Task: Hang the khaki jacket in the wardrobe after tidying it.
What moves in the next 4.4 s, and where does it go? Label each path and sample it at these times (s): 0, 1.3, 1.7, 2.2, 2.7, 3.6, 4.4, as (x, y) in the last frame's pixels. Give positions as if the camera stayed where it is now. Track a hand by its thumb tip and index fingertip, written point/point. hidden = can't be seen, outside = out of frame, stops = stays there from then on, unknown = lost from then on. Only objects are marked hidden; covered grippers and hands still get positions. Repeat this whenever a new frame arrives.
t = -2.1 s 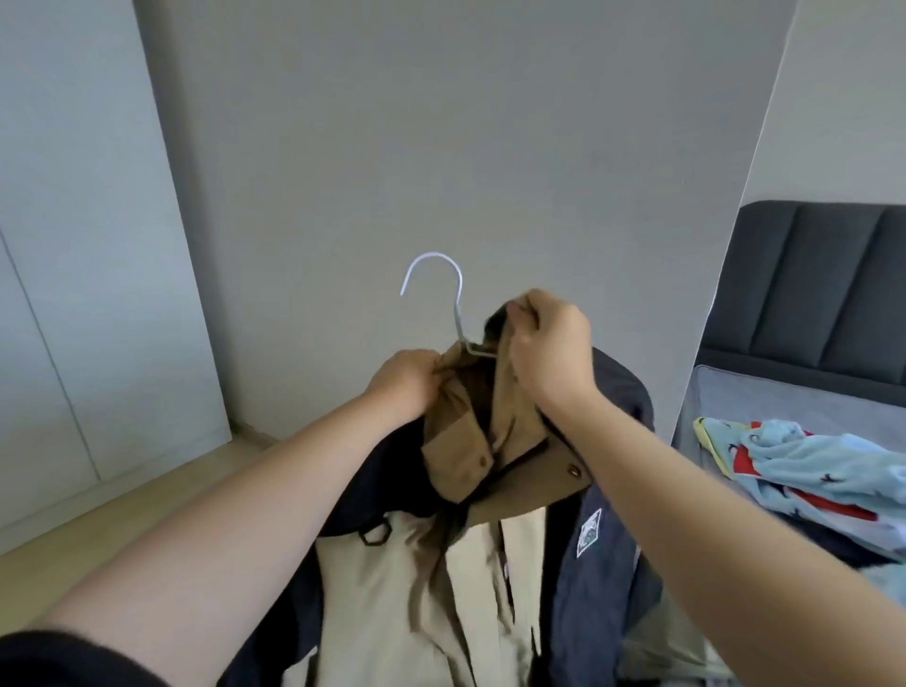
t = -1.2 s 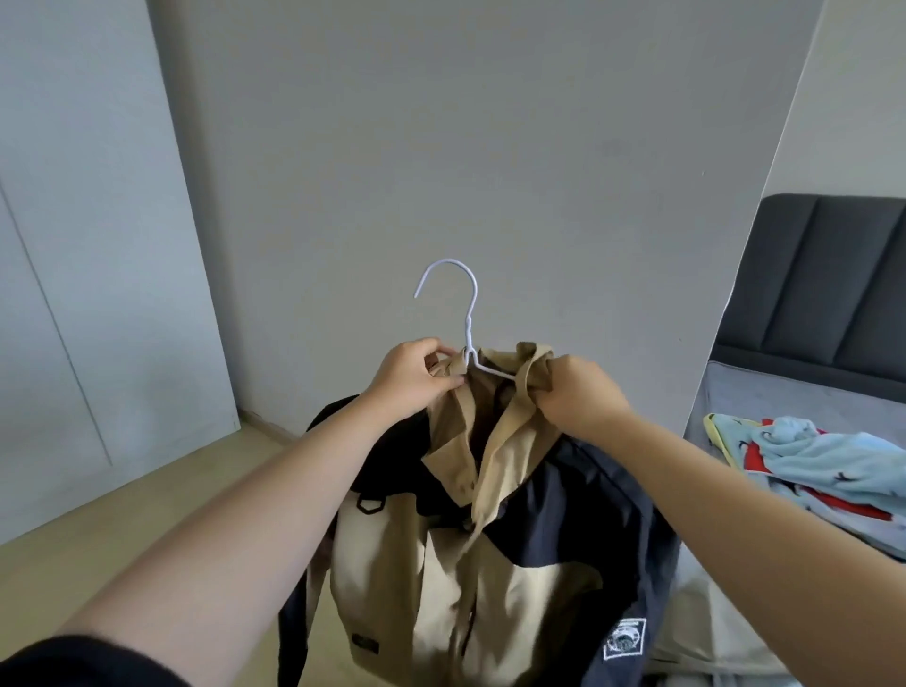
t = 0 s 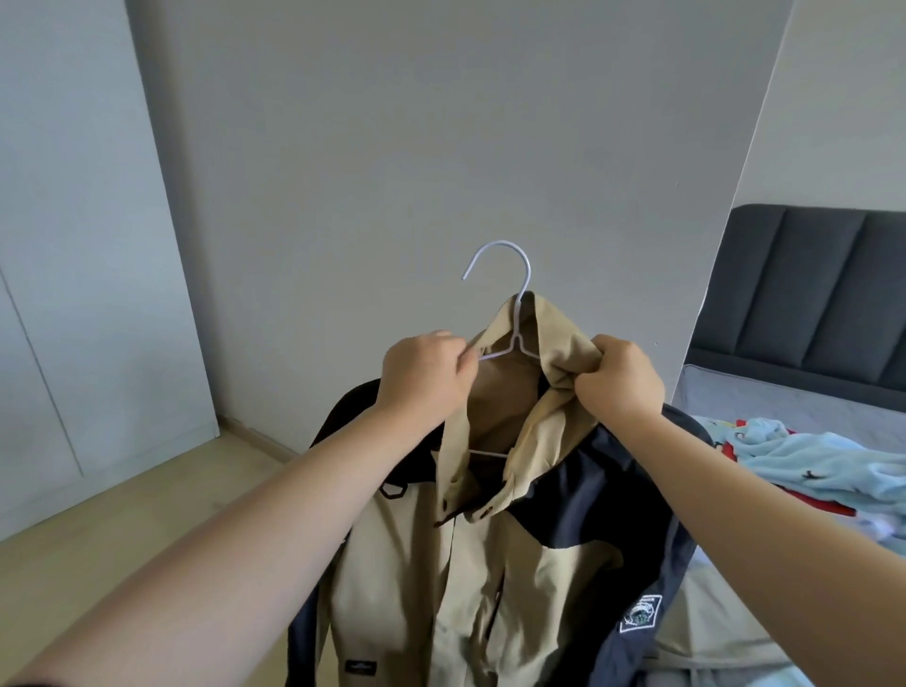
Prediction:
khaki and black jacket: (481, 538) (570, 488) (847, 363) outside outside outside outside
white wire hanger: (517, 326) (628, 173) outside outside (828, 532) (789, 552) (789, 552)
left hand: (472, 346)/(448, 374) (541, 231)/(533, 248) outside (810, 402)/(762, 410) (730, 569)/(727, 541) outside outside
right hand: (594, 384)/(590, 375) (703, 222)/(727, 246) outside outside (875, 616)/(861, 587) outside outside

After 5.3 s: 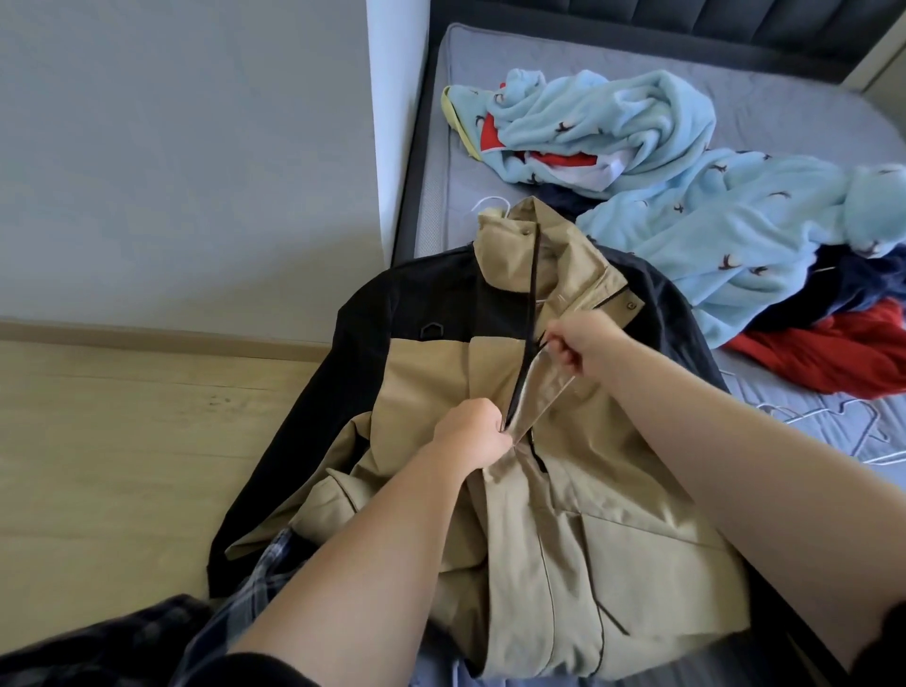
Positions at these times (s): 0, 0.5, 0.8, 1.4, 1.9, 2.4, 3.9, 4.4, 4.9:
khaki and black jacket: (510, 460) (504, 451) (500, 449) (492, 438) (487, 442) (490, 436) hidden hidden hidden
white wire hanger: (507, 210) (507, 210) (507, 210) (507, 210) (482, 206) (480, 165) hidden hidden hidden
left hand: (493, 435)/(486, 438) (521, 332)/(493, 349) (487, 336)/(478, 354) (479, 340)/(463, 299) (499, 344)/(492, 294) (523, 286)/(482, 234) unknown
right hand: (559, 339)/(553, 340) (528, 298)/(525, 321) (521, 286)/(518, 301) (583, 222)/(572, 229) (550, 273)/(568, 253) (528, 229)/(558, 256) unknown

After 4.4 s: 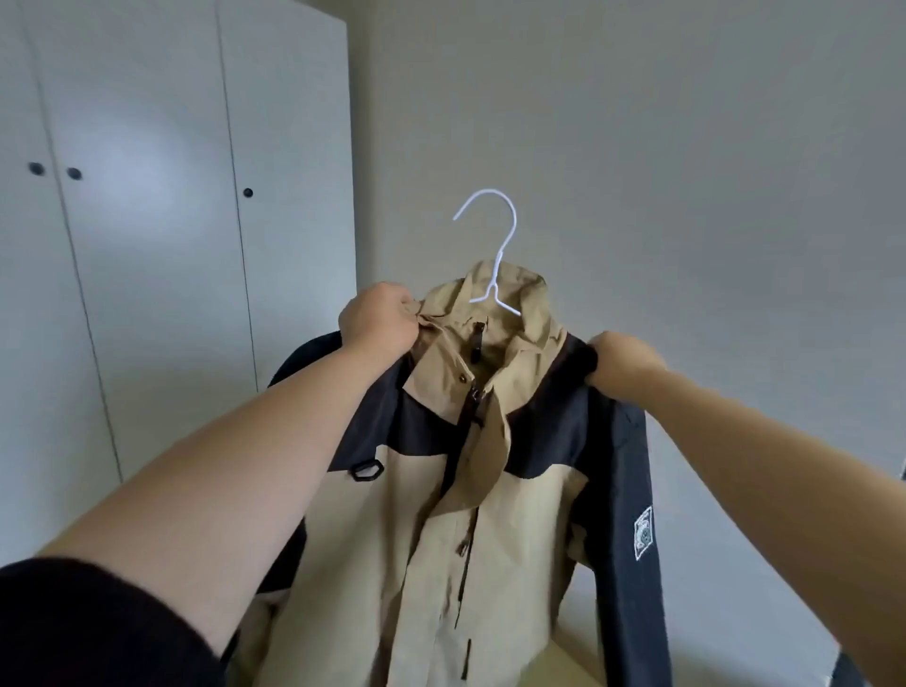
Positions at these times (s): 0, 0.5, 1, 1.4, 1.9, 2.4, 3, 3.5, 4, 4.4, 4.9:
khaki and black jacket: (460, 503) (456, 540) (500, 528) (510, 526) (510, 542) (503, 546) (445, 432) (385, 224) (273, 200) (228, 240) (188, 238)
white wire hanger: (494, 278) (488, 312) (525, 302) (533, 308) (540, 326) (519, 337) (468, 323) (423, 148) (311, 83) (234, 154) (177, 186)
left hand: (392, 314)/(405, 323) (400, 356)/(403, 372) (444, 355)/(435, 360) (468, 371)/(471, 370) (472, 376)/(480, 379) (456, 381)/(461, 387) (422, 363)/(422, 362) (372, 172)/(369, 173) (248, 94)/(249, 96) (178, 153)/(179, 167) (100, 180)/(106, 191)
right hand: (598, 373)/(595, 367) (589, 381)/(586, 372) (516, 419)/(530, 420) (505, 421)/(502, 427) (542, 407)/(569, 420) (518, 424)/(546, 432) (466, 387)/(478, 389) (415, 178)/(428, 181) (357, 108)/(361, 102) (280, 153)/(283, 158) (196, 172)/(217, 181)

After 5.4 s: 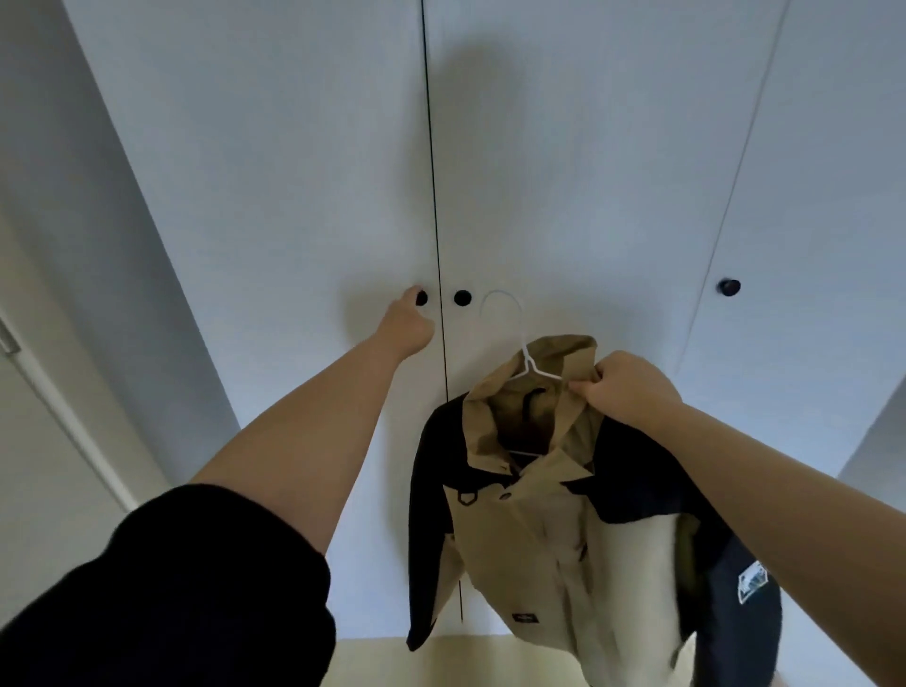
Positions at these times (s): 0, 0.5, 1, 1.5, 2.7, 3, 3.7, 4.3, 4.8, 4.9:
khaki and black jacket: (566, 524) (579, 549) (571, 566) (408, 535) (393, 523) (404, 507) (448, 573) (545, 616) (473, 496) (449, 476)
white wire hanger: (527, 353) (546, 365) (499, 420) (330, 381) (337, 325) (385, 308) (512, 397) (564, 410) (471, 296) (440, 282)
white wardrobe door with black knob: (297, 255) (306, 266) (284, 303) (178, 374) (52, 345) stops
white wardrobe door with black knob: (580, 241) (580, 241) (580, 241) (580, 241) (577, 280) (590, 265) (644, 351) (828, 373) (731, 380) (731, 380)
left hand: (426, 323)/(421, 289) (425, 313)/(423, 296) (377, 358)/(353, 376) (51, 512)/(34, 528) (297, 394)/(309, 416) (338, 369)/(343, 395) (451, 460)/(454, 489) (501, 482)/(503, 514) (422, 361)/(426, 385) (396, 348)/(399, 370)
right hand: (570, 380)/(599, 400) (581, 395)/(592, 402) (540, 442)/(536, 439) (323, 437)/(319, 445) (424, 328)/(419, 302) (443, 305)/(433, 279) (595, 462)/(598, 461) (738, 533)/(696, 473) (462, 331)/(461, 342) (435, 322)/(433, 329)

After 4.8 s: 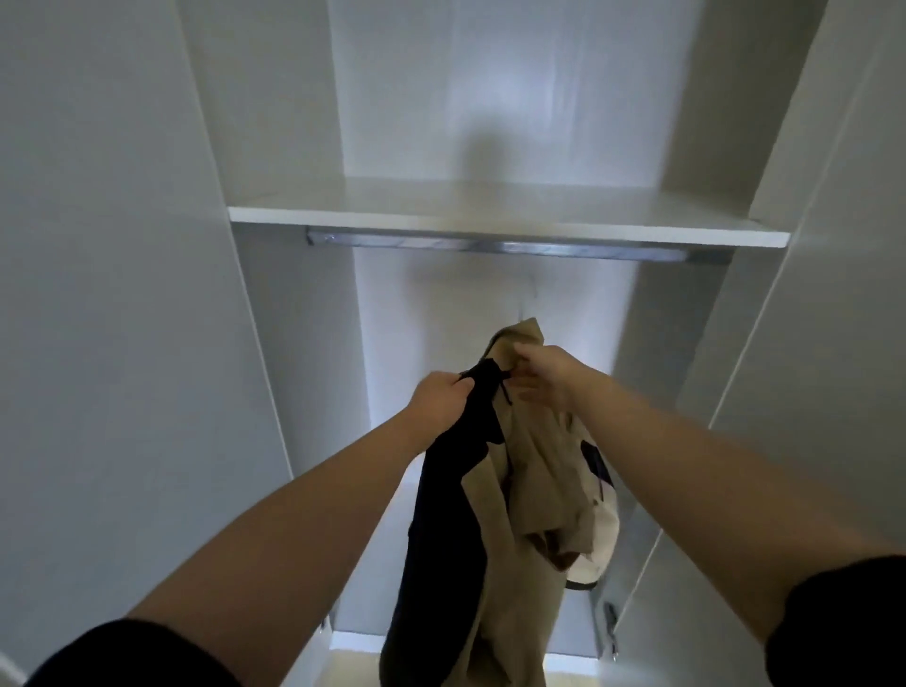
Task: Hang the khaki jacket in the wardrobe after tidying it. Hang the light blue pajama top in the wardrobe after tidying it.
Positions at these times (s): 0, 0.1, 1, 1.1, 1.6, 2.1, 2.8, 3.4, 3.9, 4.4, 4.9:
khaki and black jacket: (488, 517) (464, 493) (371, 434) (369, 436) (371, 448) (359, 404) (359, 404) (359, 404) hidden hidden hidden
white wire hanger: (521, 312) (487, 293) (350, 263) (348, 272) (342, 271) (342, 278) (342, 278) hidden hidden hidden hidden
left hand: (467, 378)/(471, 404) (438, 360)/(441, 384) (333, 312)/(338, 326) (329, 323)/(335, 337) (360, 324)/(347, 309) (460, 372)/(452, 317) outside unknown
right hand: (510, 348)/(509, 361) (479, 335)/(477, 343) (346, 285)/(339, 287) (346, 292)/(340, 296) (409, 314)/(411, 311) (501, 360)/(506, 322) outside unknown

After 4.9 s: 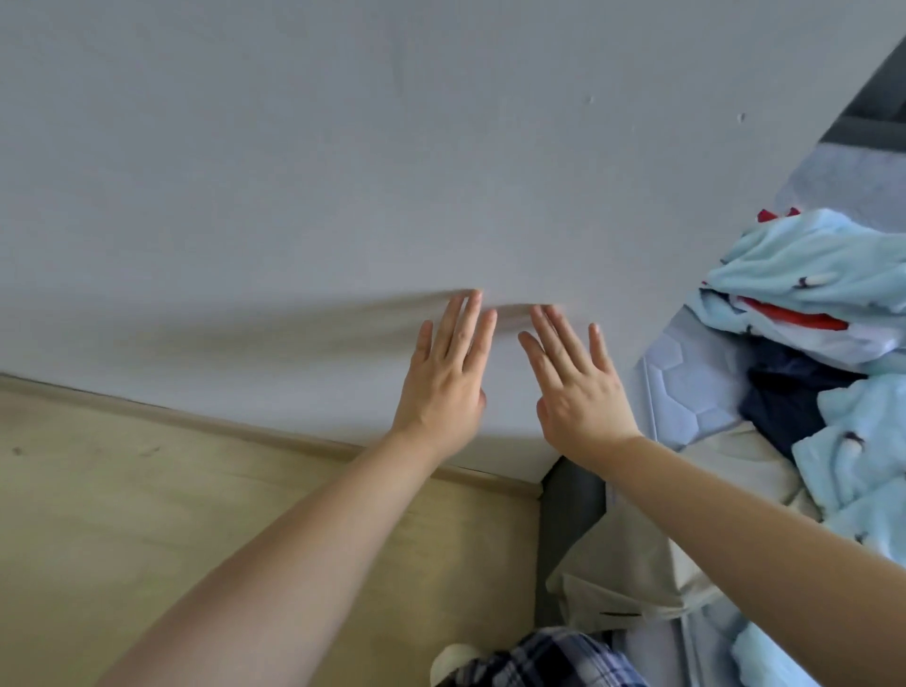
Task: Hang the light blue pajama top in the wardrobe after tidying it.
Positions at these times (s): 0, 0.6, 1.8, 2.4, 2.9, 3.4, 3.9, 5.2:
light blue fleece pajama top: (864, 475) (864, 475) (864, 475) outside outside outside (863, 515) (861, 564)
beige garment: (658, 552) (658, 552) (839, 589) outside outside hidden hidden hidden
left hand: (467, 385)/(483, 310) (721, 571)/(721, 493) (725, 529)/(729, 533) (749, 552)/(765, 574) (775, 620)/(812, 636) (654, 555)/(675, 552) (757, 630)/(736, 577) (689, 548)/(685, 572)
right hand: (560, 396)/(534, 333) (765, 570)/(761, 514) (790, 586)/(790, 574) (862, 634)/(854, 621) (846, 614)/(835, 623) (846, 655)/(826, 674) (871, 686)/outside (838, 663)/(858, 656)

